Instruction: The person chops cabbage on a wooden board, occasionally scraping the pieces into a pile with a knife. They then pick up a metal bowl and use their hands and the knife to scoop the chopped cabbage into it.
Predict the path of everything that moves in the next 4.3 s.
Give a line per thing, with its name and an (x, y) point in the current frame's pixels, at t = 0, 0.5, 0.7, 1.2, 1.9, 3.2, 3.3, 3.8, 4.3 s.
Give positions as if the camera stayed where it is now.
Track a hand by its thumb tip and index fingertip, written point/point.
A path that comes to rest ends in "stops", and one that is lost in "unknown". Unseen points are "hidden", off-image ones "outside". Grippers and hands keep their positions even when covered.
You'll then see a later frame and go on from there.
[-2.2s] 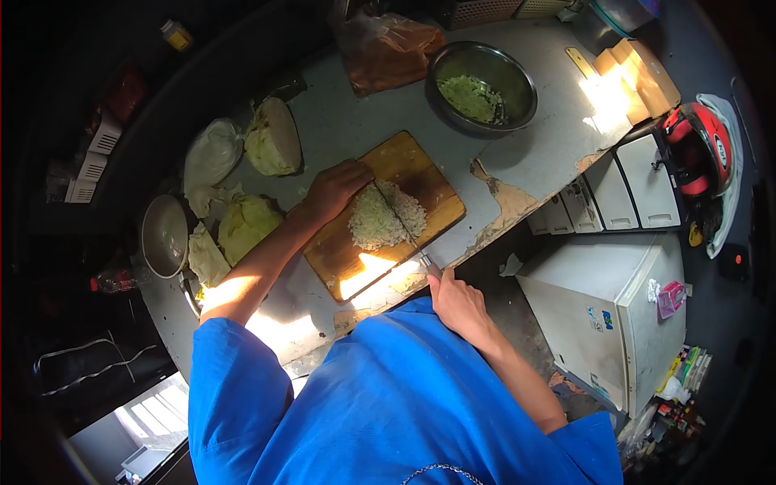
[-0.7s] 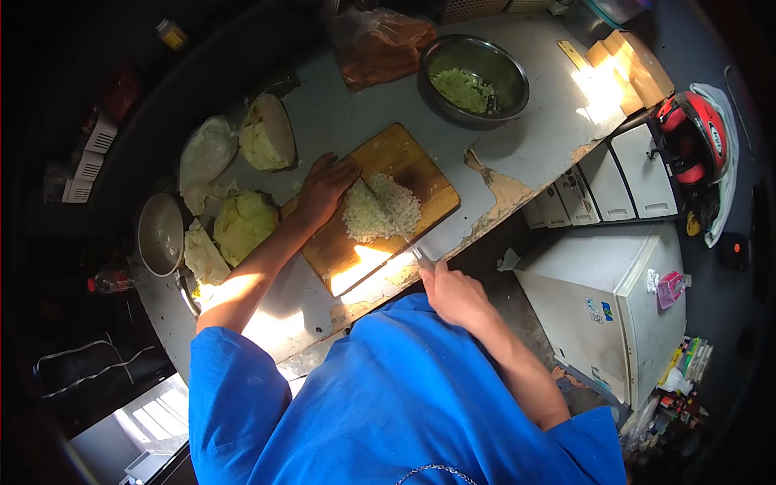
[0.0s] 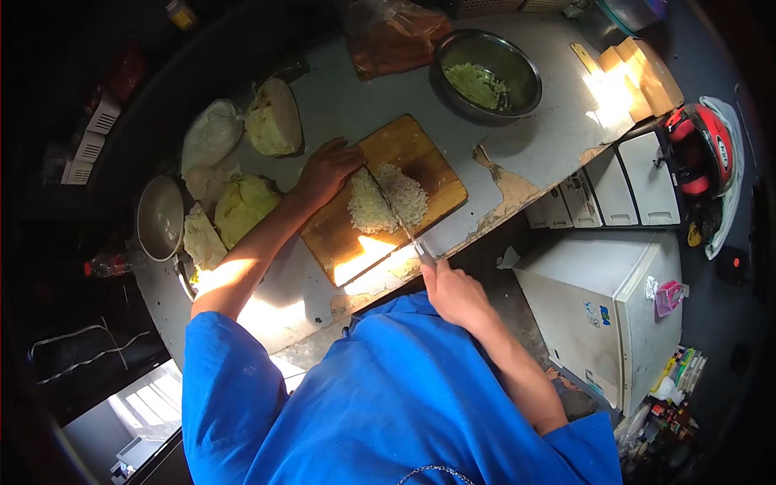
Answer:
kitchen knife with dark blade: (401, 223) (395, 228) (396, 225) (389, 228) (383, 229) (433, 179) (436, 171) (441, 161) (438, 143)
pile of finely chopped pale cabbage: (388, 200) (388, 200) (388, 200) (388, 200) (388, 200) (399, 186) (397, 183) (404, 180) (394, 189)
left hand: (355, 168)/(364, 159) (353, 172)/(362, 163) (352, 167)/(363, 159) (351, 172)/(362, 161) (345, 166)/(355, 158) (425, 190)/(360, 165) (427, 189)/(359, 163) (434, 181)/(375, 151) (385, 170)/(343, 151)
right hand: (426, 267)/(442, 276) (414, 276)/(431, 283) (420, 274)/(435, 283) (406, 281)/(425, 285) (396, 278)/(416, 284) (465, 202)/(469, 202) (469, 201)/(472, 201) (480, 186)/(480, 182) (481, 166)/(480, 162)

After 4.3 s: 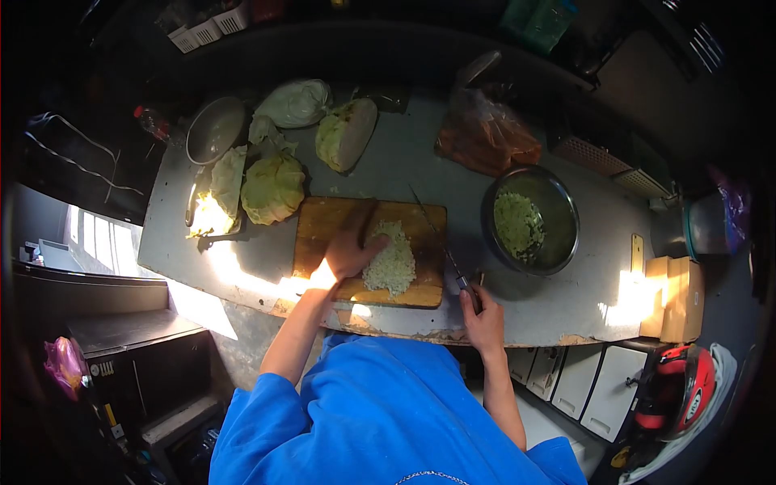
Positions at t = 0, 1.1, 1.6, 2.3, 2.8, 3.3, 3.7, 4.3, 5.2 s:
kitchen knife with dark blade: (446, 250) (446, 235) (454, 237) (420, 259) (427, 298) (438, 301) (444, 296) (453, 301) (448, 282)
left hand: (388, 241)/(373, 201) (369, 232)/(352, 205) (364, 198)/(363, 189) (433, 277)/(418, 259) (397, 248)/(364, 224) (388, 274)/(399, 247) (383, 272)/(397, 244) (387, 278)/(401, 245) (392, 260)/(391, 256)
right hand: (464, 293)/(468, 288) (464, 274)/(469, 269) (472, 278)/(475, 276) (444, 293)/(429, 313) (449, 332)/(436, 350) (461, 348)/(468, 331) (469, 347)/(475, 332) (477, 344)/(484, 329) (467, 328)/(462, 334)

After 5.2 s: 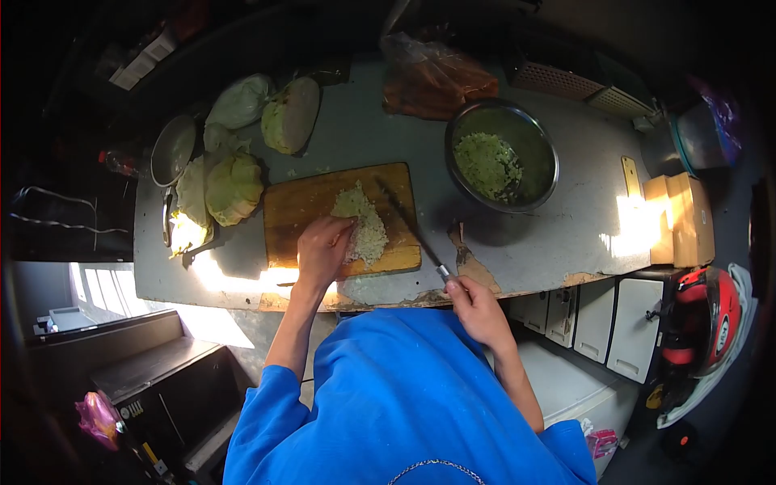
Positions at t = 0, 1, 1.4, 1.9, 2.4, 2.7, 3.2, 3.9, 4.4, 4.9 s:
kitchen knife with dark blade: (418, 238) (586, 182) (538, 114) (417, 86) (375, 115) (379, 133) (397, 177) (403, 134) (419, 169) (422, 197)
stainless steel bowl: (501, 155) (480, 171) (392, 158) (315, 182) (281, 180) (296, 190) (289, 177) (304, 198) (302, 215) (305, 225)
batch of chopped green cabbage: (487, 165) (475, 165) (390, 149) (323, 168) (288, 189) (300, 200) (287, 188) hidden hidden hidden
left hand: (352, 226)/(350, 223) (435, 186)/(431, 162) (353, 187)/(307, 158) (322, 217)/(330, 167) (283, 214)/(258, 170) (308, 228)/(289, 186) (278, 217)/(261, 193) (240, 230)/(232, 218) (247, 240)/(236, 235) (254, 250)/(230, 239)
right hand: (448, 283)/(448, 292) (535, 197)/(541, 214) (463, 164)/(481, 174) (355, 171)/(369, 177) (317, 179)/(329, 187) (319, 184)/(339, 192) (324, 180)/(347, 182) (369, 181)/(368, 190) (355, 191)/(365, 205) (356, 210)/(370, 216)

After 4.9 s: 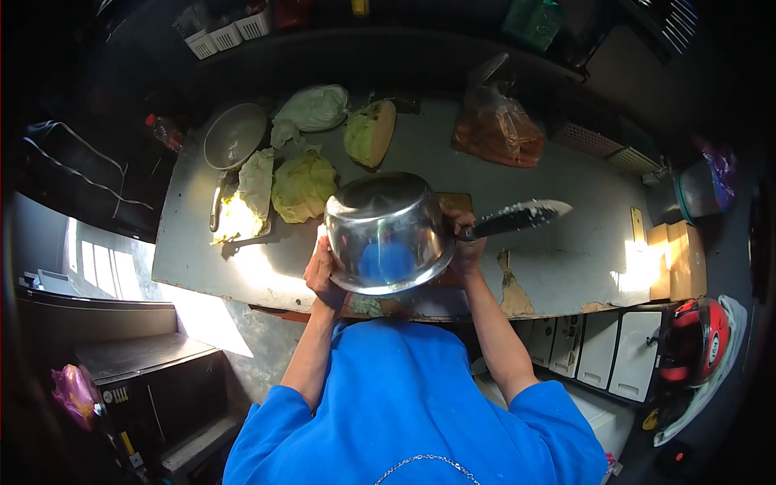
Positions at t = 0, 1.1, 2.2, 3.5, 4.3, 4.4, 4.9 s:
kitchen knife with dark blade: (503, 222) (515, 154) (495, 127) (485, 118) stops
stainless steel bowl: (388, 233) (386, 185) (392, 164) (375, 178) (378, 172) stops
left hand: (335, 248)/(321, 232) (325, 206)/(323, 205) (409, 230)/(397, 192) (417, 228)/(413, 196) (400, 245)/(397, 217) (398, 236)/(393, 209) (411, 240)/(410, 212)
right hand: (447, 226)/(456, 232) (447, 190)/(457, 198) (449, 182)/(462, 183) (443, 182)/(445, 172) (444, 174)/(449, 170) (443, 174)/(451, 172) (436, 172)/(445, 174)

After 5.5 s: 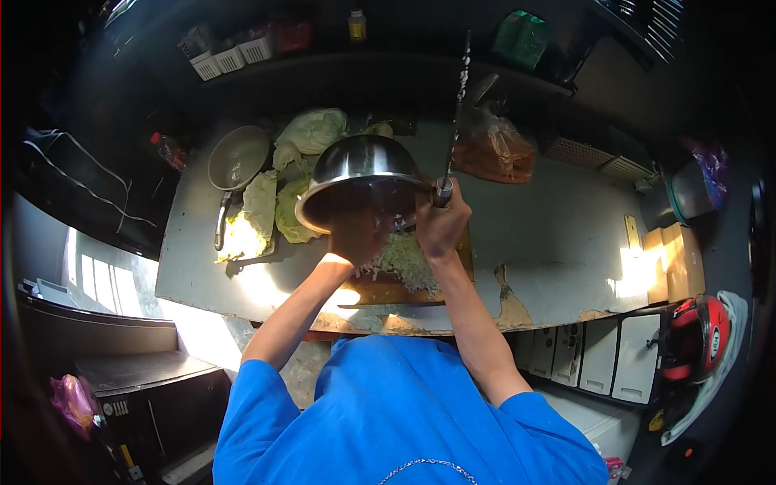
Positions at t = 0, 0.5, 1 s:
kitchen knife with dark blade: (456, 127) (479, 134) (564, 191)
stainless steel bowl: (365, 186) (378, 187) (477, 199)
left hand: (388, 221)/(375, 213) (390, 223)/(382, 202) (368, 255)/(353, 226)
right hand: (425, 190)/(430, 185) (442, 191)/(446, 189) (523, 216)/(533, 215)

